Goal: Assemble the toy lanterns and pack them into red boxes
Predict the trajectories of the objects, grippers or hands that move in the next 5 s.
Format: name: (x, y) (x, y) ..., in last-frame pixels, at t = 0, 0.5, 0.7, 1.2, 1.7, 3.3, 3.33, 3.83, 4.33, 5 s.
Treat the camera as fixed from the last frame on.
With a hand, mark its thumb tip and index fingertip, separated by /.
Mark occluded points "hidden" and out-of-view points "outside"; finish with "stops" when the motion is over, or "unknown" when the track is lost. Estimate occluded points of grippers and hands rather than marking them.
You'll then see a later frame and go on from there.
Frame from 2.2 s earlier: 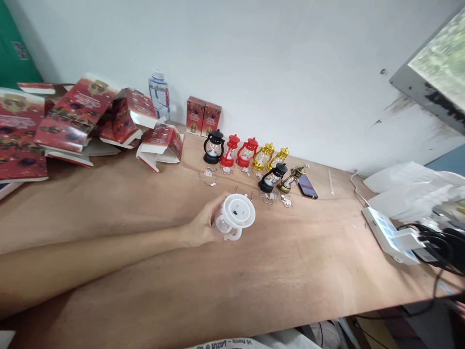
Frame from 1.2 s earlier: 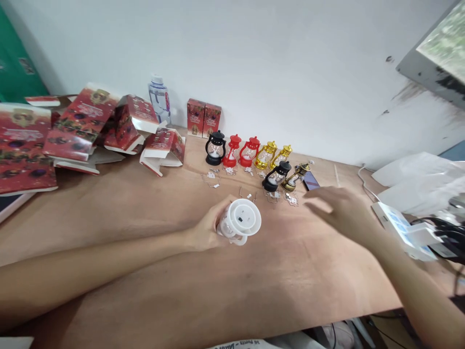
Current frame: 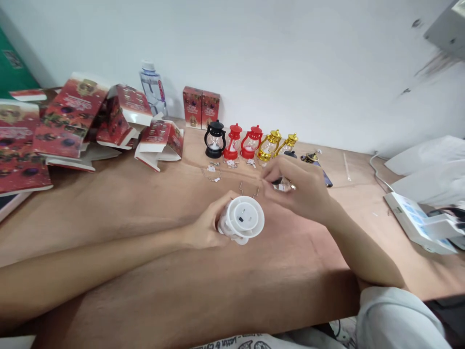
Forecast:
white toy lantern: (240, 220) (240, 222) (240, 222) (241, 223) (241, 223) (228, 198) (228, 197) (231, 208) (232, 210) (232, 212)
small white plastic tab: (262, 179) (245, 213) (243, 210) (250, 213) (243, 214) hidden hidden hidden hidden hidden
left hand: (234, 243)/(243, 213) (245, 248)/(246, 214) (244, 248)/(247, 213) (242, 245)/(247, 213) (244, 248)/(243, 216) (237, 209)/(232, 188) (237, 208)/(231, 188) (231, 216)/(243, 204) unknown
right hand: (264, 177)/(267, 183) (259, 211)/(256, 219) (258, 209)/(251, 214) (259, 212)/(254, 216) (255, 211)/(251, 216) (262, 186)/(255, 184) (261, 188)/(255, 187) (243, 201)/(235, 189) (253, 189)/(250, 173) (249, 199)/(247, 207)

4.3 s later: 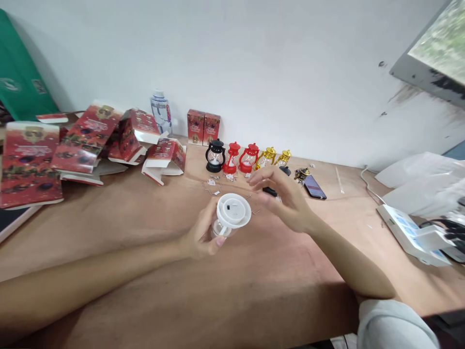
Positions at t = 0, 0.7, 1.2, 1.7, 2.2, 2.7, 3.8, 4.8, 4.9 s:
white toy lantern: (232, 221) (232, 224) (227, 210) (226, 207) (230, 210) (230, 212) (235, 222) stops
small white plastic tab: hidden hidden hidden hidden (243, 185) (245, 183) (248, 177) (245, 211) (245, 211)
right hand: (251, 201)/(248, 187) (247, 211)/(246, 217) (247, 201)/(247, 198) (240, 201)/(241, 206) (229, 222)/(237, 209) (230, 223)/(238, 208) (251, 192)/(250, 177) (248, 209)/(248, 214) (247, 209)/(248, 216)

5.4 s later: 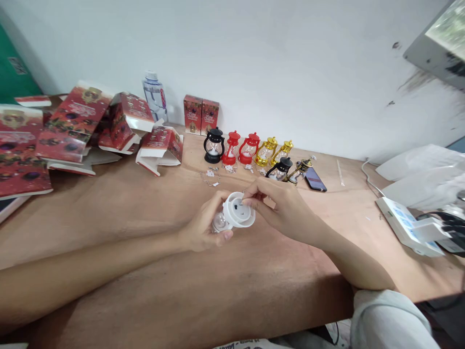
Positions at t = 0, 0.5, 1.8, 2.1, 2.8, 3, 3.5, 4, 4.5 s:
white toy lantern: (233, 213) (229, 202) (229, 204) (227, 209) (233, 216) stops
bent wire handle: hidden hidden hidden hidden hidden (254, 182) (250, 185) stops
left hand: (236, 232)/(239, 203) (232, 217)/(234, 194) (231, 208)/(232, 195) (230, 205)/(230, 192) (241, 227)/(237, 203) (242, 235)/(238, 205) (244, 234)/(241, 213) (245, 233)/(244, 218) (245, 233)/(244, 218)
right hand: (246, 199)/(248, 205) (239, 221)/(230, 199) (244, 202)/(239, 197) unknown

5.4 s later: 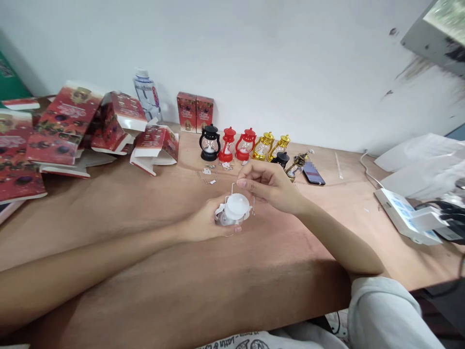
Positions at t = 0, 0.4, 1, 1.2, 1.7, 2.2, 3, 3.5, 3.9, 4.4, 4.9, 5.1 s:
white toy lantern: (233, 211) (234, 212) (234, 212) (233, 212) (235, 213) (235, 215) (236, 218) (232, 213) (231, 217) (229, 222) (243, 199) (247, 196)
bent wire handle: (237, 184) (237, 182) (236, 181) (235, 181) (235, 180) (232, 181) (226, 193) (232, 222) (229, 221) (226, 220) hidden hidden
red cardboard box: (155, 146) (155, 146) (155, 146) (155, 146) (155, 146) (155, 146) (155, 146) (155, 146) (155, 146) (164, 134) (172, 121) (176, 78)
left hand: (243, 230)/(242, 214) (244, 229)/(241, 216) (244, 229)/(241, 217) (243, 229)/(240, 217) (243, 230)/(241, 217) (242, 235)/(244, 220) (243, 237)/(245, 227) (243, 228)/(241, 214) unknown
right hand: (235, 187)/(245, 188) (232, 184)/(246, 187) (231, 182)/(243, 185) (231, 182)/(242, 183) (230, 179)/(240, 183) (230, 178)/(238, 183) (215, 189)/(229, 192) (246, 235)/(243, 240) (247, 210)/(231, 198) (250, 216)/(239, 215) (249, 200)/(248, 190) (245, 192)/(245, 173)

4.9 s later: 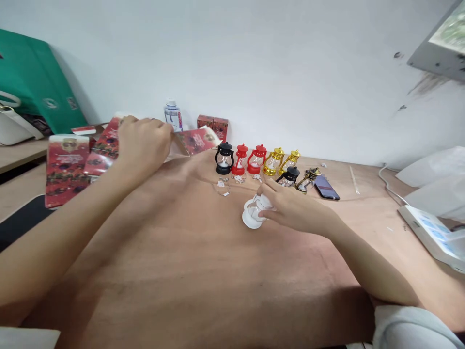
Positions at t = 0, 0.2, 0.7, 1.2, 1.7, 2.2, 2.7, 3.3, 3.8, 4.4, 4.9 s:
white toy lantern: (256, 210) (260, 208) (267, 217) stops
red cardboard box: (196, 142) (204, 110) (264, 169) (246, 181) (250, 173) (249, 164) (251, 185) (237, 211) (245, 217) (236, 209) (221, 185)
left hand: (170, 134)/(168, 141) (158, 114)/(160, 110) (222, 187)/(227, 179) unknown
right hand: (262, 212)/(260, 202) (258, 205)/(258, 186) (270, 175)/(276, 154) (225, 223)/(252, 154) (254, 210)/(295, 164) (258, 205)/(269, 149) (256, 221)/(267, 148) (268, 199)/(268, 178) (267, 242)/(268, 209) (255, 181)/(259, 179) (229, 192)/(240, 147)

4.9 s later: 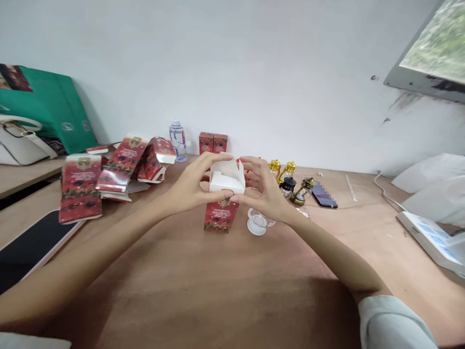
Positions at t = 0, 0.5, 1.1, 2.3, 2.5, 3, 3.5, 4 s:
red cardboard box: (224, 196) (224, 193) (229, 198) (242, 209) (243, 209) (244, 210) stops
left hand: (234, 192)/(233, 162) (232, 193)/(222, 166) (234, 198)/(222, 177) (244, 225)/(236, 186) (244, 227)/(238, 193) (247, 227)/(238, 192) (247, 229)/(240, 196) (250, 232)/(242, 198)
right hand: (231, 202)/(240, 161) (232, 198)/(233, 183) (234, 198)/(246, 187) (248, 194)/(242, 184) (250, 195)/(245, 188) (253, 194)/(250, 197) (255, 199)/(249, 204) (254, 210)/(249, 195)

